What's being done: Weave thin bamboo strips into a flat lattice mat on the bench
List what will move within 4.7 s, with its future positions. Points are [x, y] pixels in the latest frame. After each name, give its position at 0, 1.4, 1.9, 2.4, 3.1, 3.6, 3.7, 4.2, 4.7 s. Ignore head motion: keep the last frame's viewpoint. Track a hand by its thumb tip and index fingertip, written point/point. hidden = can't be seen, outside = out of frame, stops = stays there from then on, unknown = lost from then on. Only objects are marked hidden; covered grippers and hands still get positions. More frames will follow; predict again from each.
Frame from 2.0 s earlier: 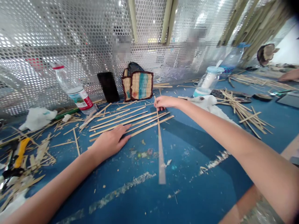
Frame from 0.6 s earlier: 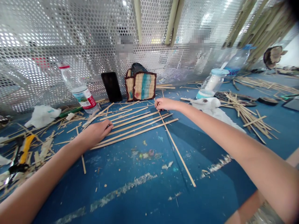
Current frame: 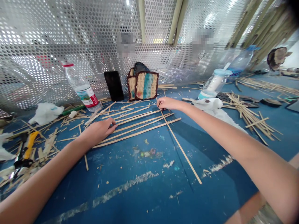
long thin bamboo strip: [174, 137] [167, 138] [170, 142] [167, 142] [164, 142] [163, 142] stops
set of parallel bamboo strips: [135, 122] [128, 124] [131, 123] [131, 123] [130, 124] [131, 123] [131, 123] [128, 121] [133, 121]
left hand: [117, 126]/[114, 126] [112, 116]/[111, 120] [124, 128]/[122, 118] [122, 124]/[123, 120] [118, 115]/[117, 117] [122, 117]/[120, 119] [122, 118]/[121, 120] [124, 109]/[123, 113] unknown
right hand: [160, 109]/[158, 107] [149, 108]/[149, 109] [147, 108]/[149, 111] [147, 108]/[147, 111] [147, 107]/[147, 109] [149, 107]/[148, 105] [150, 107]/[149, 103] [151, 106]/[146, 107] [150, 107]/[148, 108]

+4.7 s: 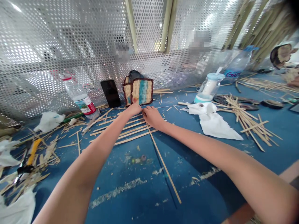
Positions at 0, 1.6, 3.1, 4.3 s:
long thin bamboo strip: [156, 148] [158, 150] [150, 134] [128, 150]
set of parallel bamboo strips: [128, 128] [129, 127] [120, 130] [120, 130]

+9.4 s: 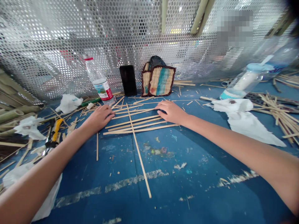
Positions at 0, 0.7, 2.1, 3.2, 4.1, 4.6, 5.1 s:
left hand: [114, 115]/[115, 116] [116, 115]/[112, 117] [118, 118]/[116, 117] [105, 128]/[103, 127] [106, 126]/[104, 127] [106, 126]/[104, 126] [112, 126]/[109, 127]

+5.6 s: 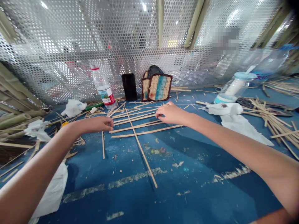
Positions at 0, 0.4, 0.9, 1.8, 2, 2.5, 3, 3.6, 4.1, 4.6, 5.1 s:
long thin bamboo strip: [138, 141] [138, 141] [138, 141] [138, 141] [138, 141] [137, 142] [126, 144] stops
left hand: [111, 130]/[110, 131] [111, 132]/[110, 131] [115, 132]/[110, 130] [110, 116]/[109, 118] [129, 118]/[128, 114] [150, 151]/[160, 144] [146, 161]/[153, 146] unknown
right hand: [160, 116]/[159, 120] [158, 122]/[159, 122] [157, 121]/[159, 121] [154, 113]/[153, 114] [152, 116]/[149, 111] [150, 119]/[146, 112] [150, 119]/[147, 112] [151, 119]/[147, 113] [145, 113]/[143, 106] [133, 113]/[132, 112] [136, 111]/[135, 113]

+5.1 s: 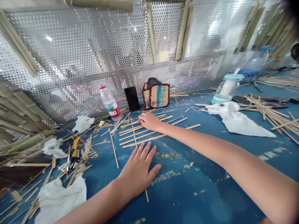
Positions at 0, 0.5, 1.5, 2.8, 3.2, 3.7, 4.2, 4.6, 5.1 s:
long thin bamboo strip: [138, 152] [137, 152] [132, 154] [127, 152] [127, 155] [128, 163] [132, 161] [136, 160] [134, 160]
left hand: [162, 165]/[156, 147] [162, 165]/[157, 148] [156, 164]/[144, 147] [118, 122]/[121, 119] [114, 121]/[120, 117] stops
right hand: [142, 120]/[140, 121] [140, 120]/[139, 121] [142, 120]/[140, 120] [139, 121]/[140, 121] [133, 127]/[132, 124] [128, 139]/[125, 135] [128, 137]/[129, 137] [127, 140]/[126, 138] [124, 142]/[125, 133]

